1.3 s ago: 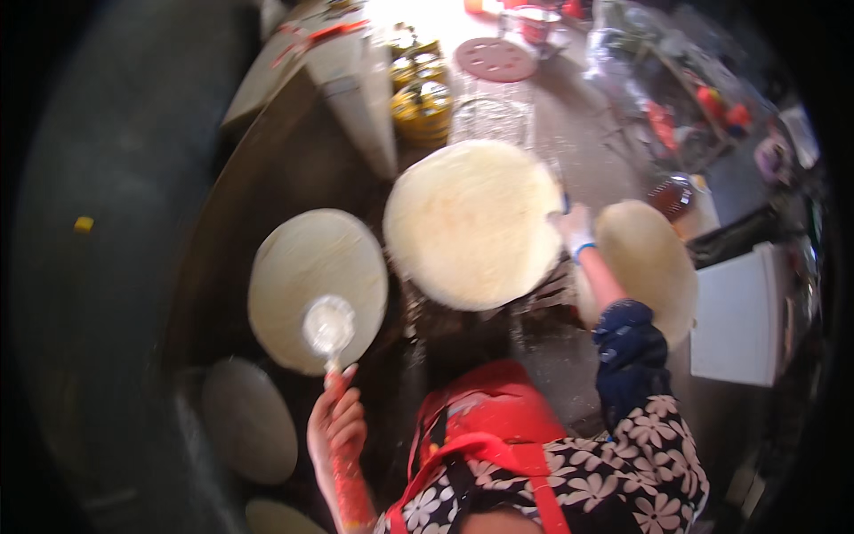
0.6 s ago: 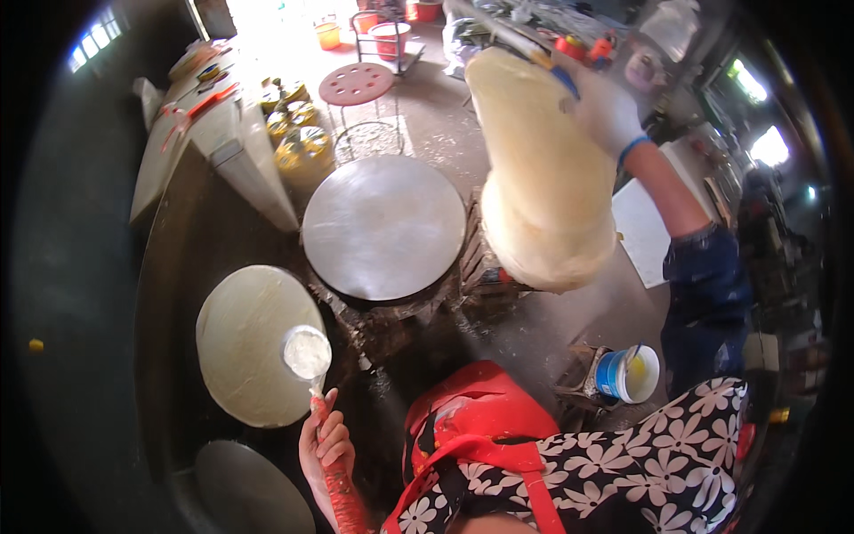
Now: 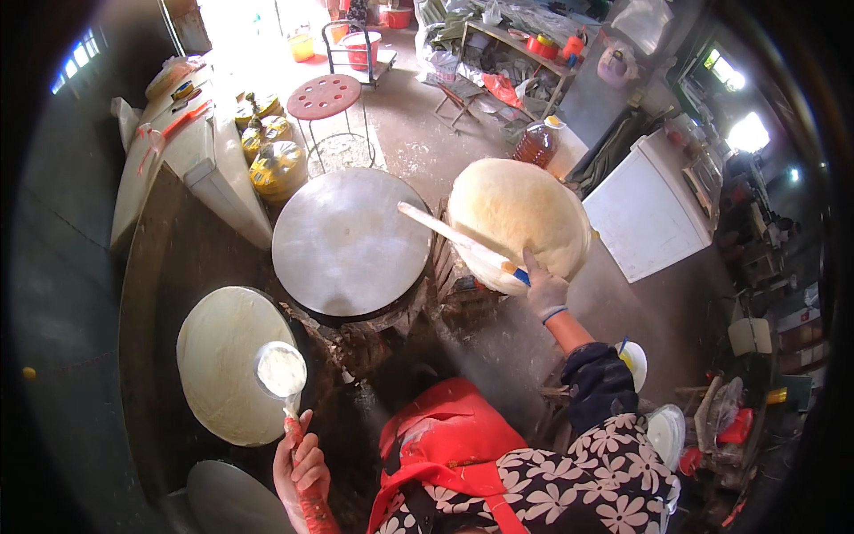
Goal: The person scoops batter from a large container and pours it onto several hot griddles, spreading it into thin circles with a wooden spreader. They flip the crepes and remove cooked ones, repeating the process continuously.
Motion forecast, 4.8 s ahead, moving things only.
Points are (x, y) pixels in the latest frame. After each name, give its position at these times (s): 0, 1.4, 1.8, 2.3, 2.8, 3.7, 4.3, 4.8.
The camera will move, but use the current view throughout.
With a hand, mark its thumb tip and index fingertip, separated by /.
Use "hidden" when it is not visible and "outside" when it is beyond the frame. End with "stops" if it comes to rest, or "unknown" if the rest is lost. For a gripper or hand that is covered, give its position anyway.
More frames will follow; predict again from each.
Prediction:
metal ladle with red handle: (292, 425) outside outside outside outside outside outside outside
long wooden spreader: (464, 243) (363, 383) outside outside outside outside outside outside
left hand: (289, 436)/(309, 411) outside outside outside outside unknown
right hand: (537, 276)/(529, 250) (435, 385)/(416, 369) outside outside outside outside outside (360, 531)/outside

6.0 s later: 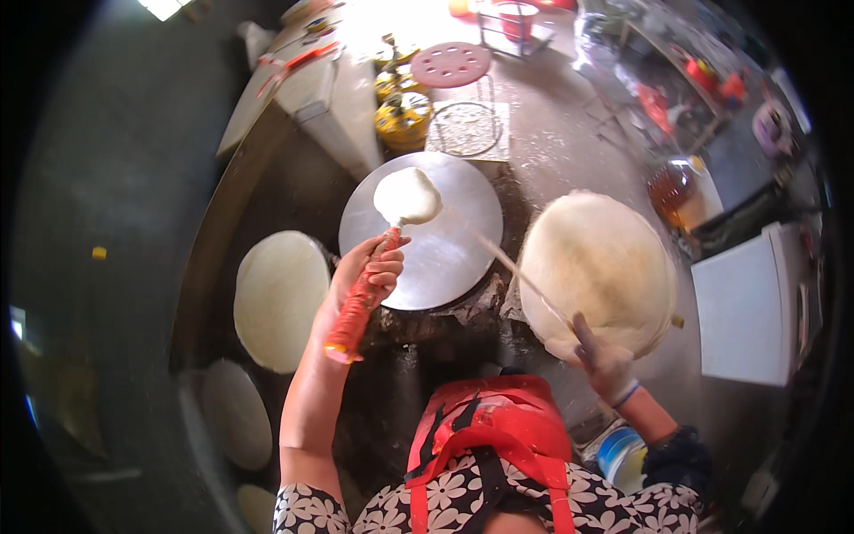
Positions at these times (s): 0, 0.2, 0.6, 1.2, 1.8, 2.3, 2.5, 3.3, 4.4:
metal ladle with red handle: (382, 254) (434, 227) (438, 218) (420, 206) (409, 222) (357, 269) (349, 262) (365, 306) (419, 317)
long wooden spreader: (518, 274) (517, 233) (504, 238) (489, 223) (472, 216) (473, 208) (441, 208) (454, 210) (486, 253)
left hand: (385, 237)/(395, 239) (444, 211)/(445, 212) (443, 221)/(444, 199) (419, 214)/(419, 199) (407, 235)/(406, 217) (363, 279)/(356, 257) (359, 271)/(349, 253) (369, 319)/(358, 297) (426, 325)/(420, 302)
right hand: (589, 350)/(583, 321) (526, 324)/(541, 291) (494, 315)/(513, 290) (479, 296)/(496, 271) (469, 287)/(486, 263) (478, 267)/(488, 244) (471, 266)/(475, 243) (480, 263)/(476, 236) (508, 292)/(503, 262)

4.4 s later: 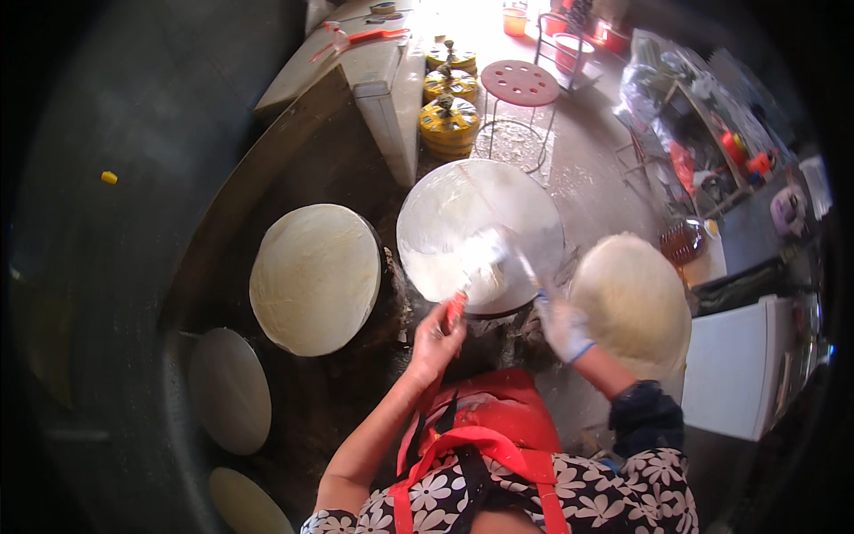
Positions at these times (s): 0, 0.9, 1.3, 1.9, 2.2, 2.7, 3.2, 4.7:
metal ladle with red handle: (455, 314) (374, 346) (373, 337) (400, 313) (414, 316) (423, 326) (433, 297) (256, 392)
long wooden spreader: (524, 264) (454, 295) (520, 274) (534, 237) (522, 254) (526, 241) (499, 276) (443, 298)
left hand: (462, 323)/(458, 300) (387, 350)/(392, 343) (386, 340)/(392, 334) (413, 319)/(416, 315) (425, 322)/(429, 319) (429, 333)/(438, 331) (444, 281)/(445, 291) (249, 378)/(276, 361)
right hand: (538, 304)/(539, 276) (475, 351)/(486, 326) (520, 348)/(533, 322) (532, 313)/(552, 289) (508, 313)/(530, 291) (522, 309)/(536, 287) (493, 334)/(515, 311) (495, 364)/(495, 330)

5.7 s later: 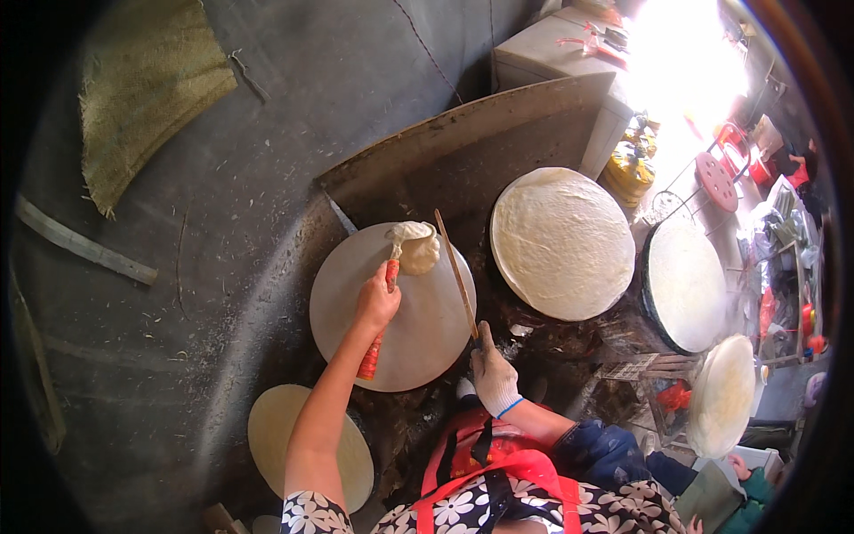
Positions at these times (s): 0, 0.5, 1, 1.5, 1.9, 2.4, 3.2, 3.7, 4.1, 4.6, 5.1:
metal ladle with red handle: (388, 283) (364, 288) (331, 337) (327, 350) (343, 346) (370, 404) (438, 429) (364, 435) (368, 462) (382, 467) (377, 447)
long wooden spreader: (458, 276) (451, 275) (387, 300) (385, 302) (439, 286) (366, 283) (422, 348) (372, 360) (443, 329) (453, 334) (456, 343)
left hand: (395, 284)/(386, 258) (370, 291)/(359, 271) (338, 339)/(329, 328) (338, 348)/(325, 336) (349, 345)/(336, 332) (380, 408)/(358, 394) (455, 430)/(438, 414) (374, 432)/(360, 410) (376, 459)/(372, 442) (391, 460)/(391, 446) (384, 438)/(385, 426)
right hand: (479, 356)/(488, 322) (471, 349)/(477, 319) (434, 357)/(430, 328) (448, 345)/(437, 319) (486, 347)/(479, 316) (440, 307)/(419, 283) (502, 307)/(472, 300) (434, 401)/(421, 368) (490, 388)/(491, 356) (517, 384)/(512, 354) (529, 374)/(517, 346)

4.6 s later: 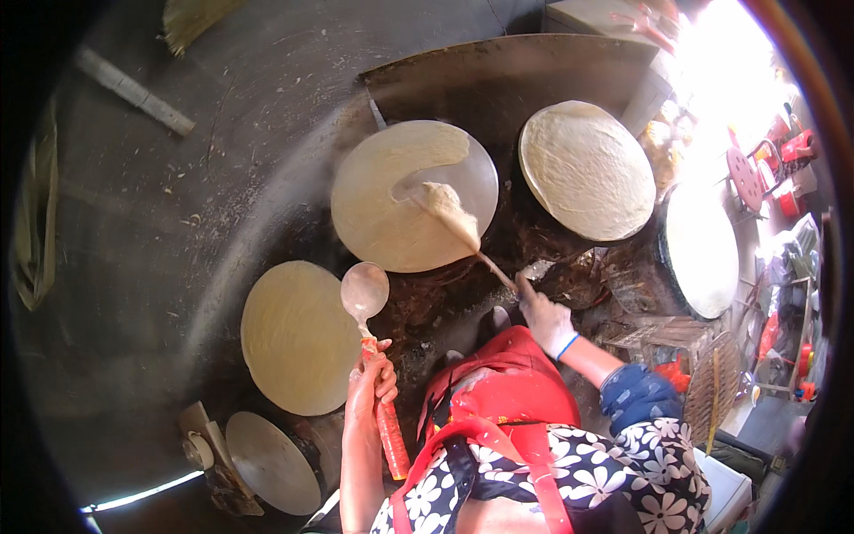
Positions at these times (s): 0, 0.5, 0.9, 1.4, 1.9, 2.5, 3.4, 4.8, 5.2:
metal ladle with red handle: (374, 360) (372, 339) (390, 319) (399, 302) (413, 308) (389, 246) (366, 294) (366, 301) (381, 284)
long wooden spreader: (467, 243) (469, 253) (451, 151) (403, 189) (420, 206) (468, 171) (404, 182) (480, 134) (513, 112)
left hand: (384, 353)/(387, 341) (381, 329)/(384, 320) (396, 308)/(400, 300) (409, 296)/(413, 289) (423, 304)/(429, 299) (389, 226)/(390, 237) (357, 274)/(382, 269) (362, 286)/(395, 273) (372, 272)/(408, 263)
right hand: (523, 306)/(522, 274) (536, 299)/(529, 268) (491, 216)/(497, 184) (462, 241)/(457, 210) (474, 266)/(472, 233) (488, 242)/(494, 210) (476, 265)/(474, 229) (507, 214)/(521, 178) (552, 173)/(567, 147)

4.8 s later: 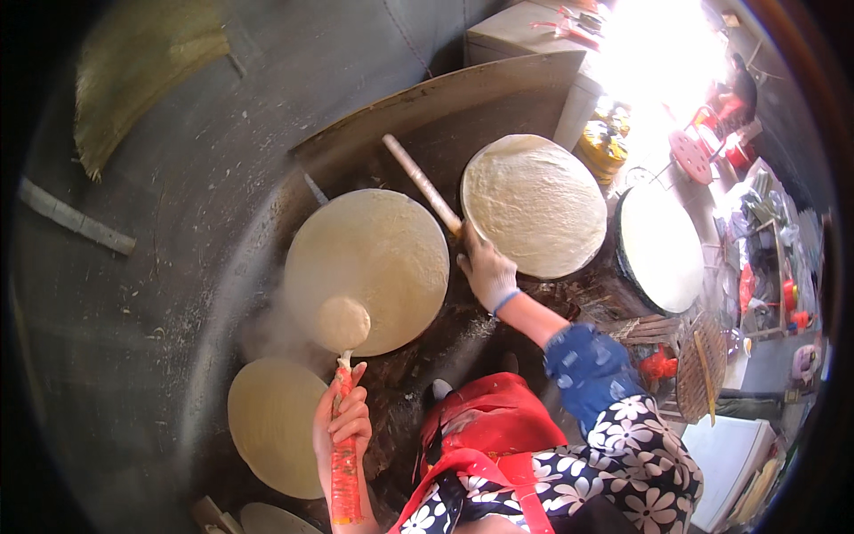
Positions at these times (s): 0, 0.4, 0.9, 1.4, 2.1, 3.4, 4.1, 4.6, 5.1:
metal ladle with red handle: (343, 394) (354, 374) (423, 273) (549, 211) (509, 283) outside outside outside outside
long wooden spreader: (424, 187) (454, 156) (742, 217) (693, 421) hidden (336, 514) outside outside outside
large thin round crepe: (534, 206) (540, 200) (667, 199) (683, 355) (694, 382) stops
left hand: (335, 380)/(365, 362) (342, 364)/(376, 349) (392, 270)/(427, 262) (526, 214)/(540, 213) (492, 277)/(529, 276) outside outside outside outside
right hand: (465, 264)/(473, 226) (504, 213)/(515, 182) (710, 232)/(712, 229) (672, 407)/(673, 410) (653, 438)/(656, 442) (406, 490)/(380, 486) outside outside outside

